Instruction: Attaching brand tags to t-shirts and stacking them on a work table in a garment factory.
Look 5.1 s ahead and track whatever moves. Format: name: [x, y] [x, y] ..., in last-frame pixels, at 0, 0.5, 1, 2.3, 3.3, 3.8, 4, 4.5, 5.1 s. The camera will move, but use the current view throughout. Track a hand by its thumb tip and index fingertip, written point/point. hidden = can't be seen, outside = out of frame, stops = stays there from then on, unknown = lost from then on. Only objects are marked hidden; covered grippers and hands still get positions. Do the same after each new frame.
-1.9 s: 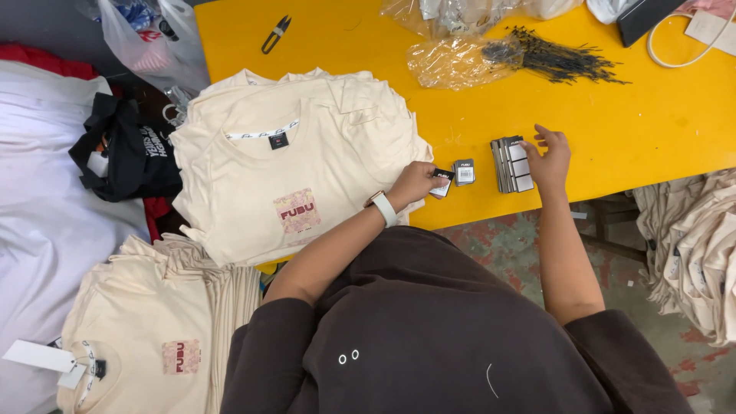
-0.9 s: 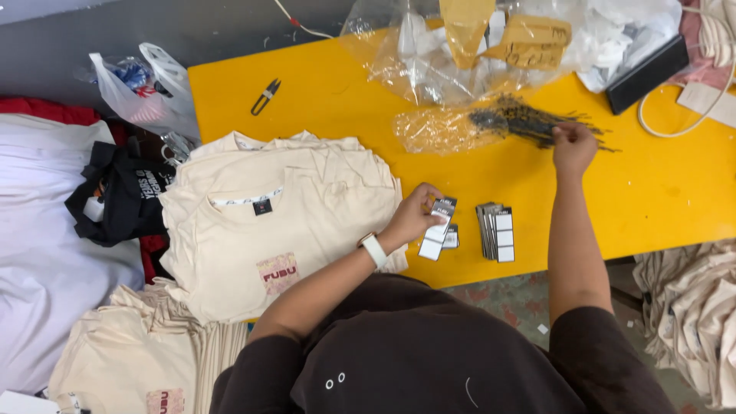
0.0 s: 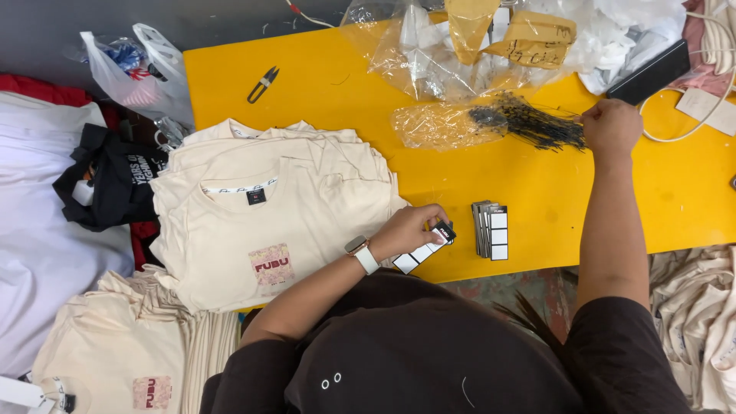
long black and white hang tag: [422, 250] [420, 260] [404, 264] [339, 279] [285, 270] [264, 266] [263, 252] stops
thin black tag string: [581, 117] [587, 136] [592, 170] [438, 186] [272, 267] [280, 219] [275, 197] [267, 193] [260, 189]
left hand: [442, 241]/[445, 224] [437, 251]/[436, 233] [420, 252]/[417, 235] [347, 263]/[336, 241] [251, 280]/[257, 273] [274, 254]/[266, 239] [271, 234]/[261, 220] [257, 197]/[258, 198] [257, 199]/[257, 200]
right hand: [585, 110]/[587, 117] [587, 135]/[588, 134] [594, 181]/[607, 167] [439, 193]/[441, 181] [272, 267]/[270, 256] [271, 194]/[275, 192] [276, 185]/[274, 181] [273, 196]/[267, 184] [275, 199]/[257, 187]

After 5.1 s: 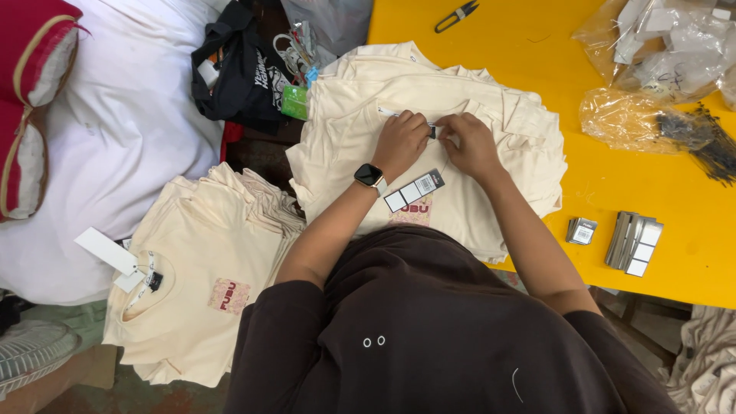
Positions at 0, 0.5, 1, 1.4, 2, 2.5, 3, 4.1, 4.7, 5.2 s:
cream FUBU t-shirt: [421, 175] [421, 175] [421, 175] [421, 175] [421, 175] [421, 175] [421, 175] [419, 174] [413, 167] [442, 224]
long black and white hang tag: [414, 191] [433, 197] [425, 189] [418, 182] [408, 172] [407, 171] [409, 171] [412, 176] [401, 122] hidden
small black barcode tag: [428, 183] hidden hidden hidden [416, 159] [416, 159] [420, 158] [426, 155] [419, 109] hidden
thin black tag string: [436, 127] hidden hidden hidden [416, 129] [413, 132] [417, 133] hidden hidden hidden
left hand: [426, 137]/[427, 137] [430, 187]/[440, 185] [440, 189]/[438, 197] [445, 187]/[441, 189] [413, 134]/[413, 131] [410, 134]/[412, 132] [406, 133]/[410, 136] [301, 185]/[303, 189] [303, 218]/[298, 223] [219, 346]/[159, 347]
right hand: [445, 143]/[438, 124] [443, 144]/[441, 130] [438, 140]/[441, 136] [410, 129]/[409, 126] [418, 122]/[417, 121] [413, 125]/[411, 127] [418, 124]/[416, 126] [537, 158]/[553, 155] [541, 186]/[509, 180] [677, 158]/[681, 124]

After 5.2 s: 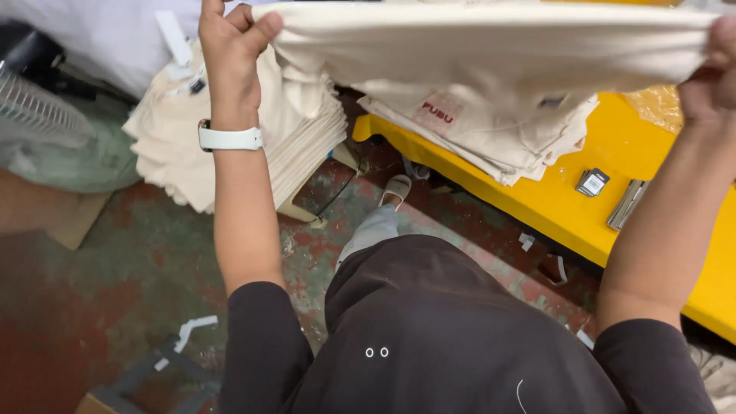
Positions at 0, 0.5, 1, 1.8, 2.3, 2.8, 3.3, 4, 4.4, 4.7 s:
cream FUBU t-shirt: [489, 48] [362, 173] [325, 190] [364, 245] [282, 182] [145, 24] [242, 118] [223, 107] stops
left hand: [285, 21]/outside [207, 205]/[177, 201] [159, 239]/[139, 237] [243, 270]/[242, 268] [94, 288]/[104, 275] outside [225, 213]/[226, 209] [393, 121]/[401, 113] [477, 142]/[484, 138] [567, 156]/[564, 155]
right hand: [707, 23]/[717, 2] [511, 101]/[509, 69] [450, 107]/[448, 88] [444, 178]/[438, 167] [379, 83]/[363, 74] outside [331, 112]/[321, 102] [587, 157]/[608, 154] [584, 193]/[606, 169] [599, 188]/[616, 167]

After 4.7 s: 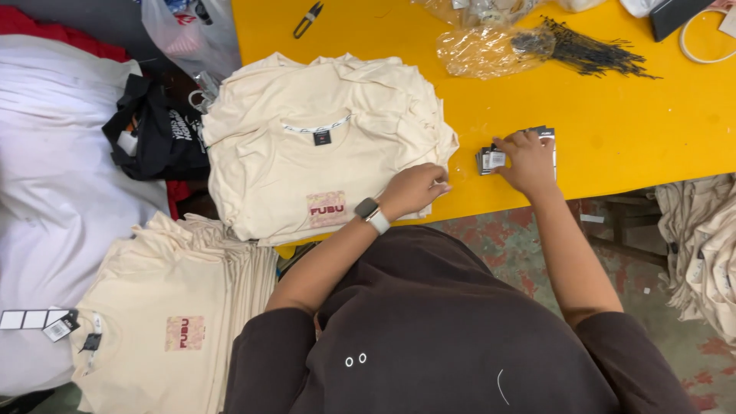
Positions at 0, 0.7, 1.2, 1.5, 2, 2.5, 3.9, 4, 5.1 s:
small black barcode tag: [493, 159] [469, 167] [492, 119] hidden hidden hidden [436, 161] [413, 164] hidden
long black and white hang tag: [549, 151] [551, 156] [488, 139] [467, 136] [464, 145] [468, 155] [434, 163] [412, 167] [299, 166]
thin black tag string: hidden hidden hidden hidden [612, 37] [633, 26] [485, 109] [447, 114] [326, 128]
left hand: [447, 187]/[445, 181] [475, 163]/[467, 163] [494, 119]/[487, 116] [477, 115]/[475, 104] [476, 123]/[474, 109] [482, 136]/[476, 127] [428, 161]/[438, 158] [409, 167]/[415, 159] [299, 150]/[291, 134]
right hand: [496, 170]/[495, 144] [551, 137]/[560, 123] [566, 77]/[561, 69] [608, 40]/[611, 37] [612, 33]/[608, 34] [646, 24]/[635, 24] [486, 117]/[486, 108] [457, 122]/[451, 125] [330, 125]/[330, 120]

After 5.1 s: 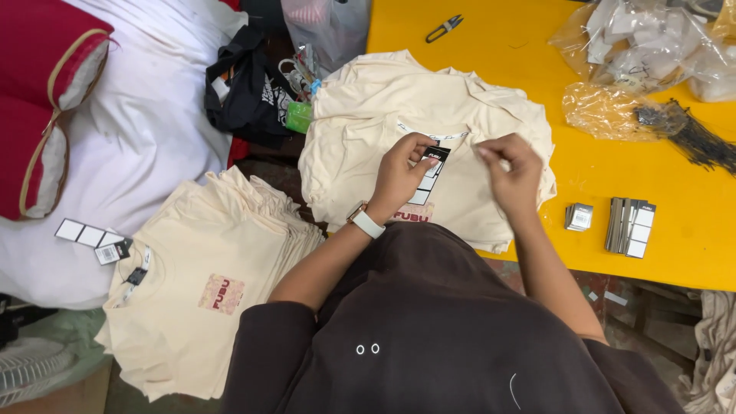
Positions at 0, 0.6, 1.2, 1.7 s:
long black and white hang tag: [428, 176] [427, 164] [387, 172] [419, 187]
thin black tag string: [474, 148] [445, 158] [438, 172] [450, 138]
left hand: [434, 161]/[435, 143] [435, 161]/[435, 151] [432, 177]/[436, 175] [424, 180]/[418, 167]
right hand: [479, 147]/[483, 143] [447, 160]/[446, 162] [441, 177]/[433, 170] [457, 128]/[460, 128]

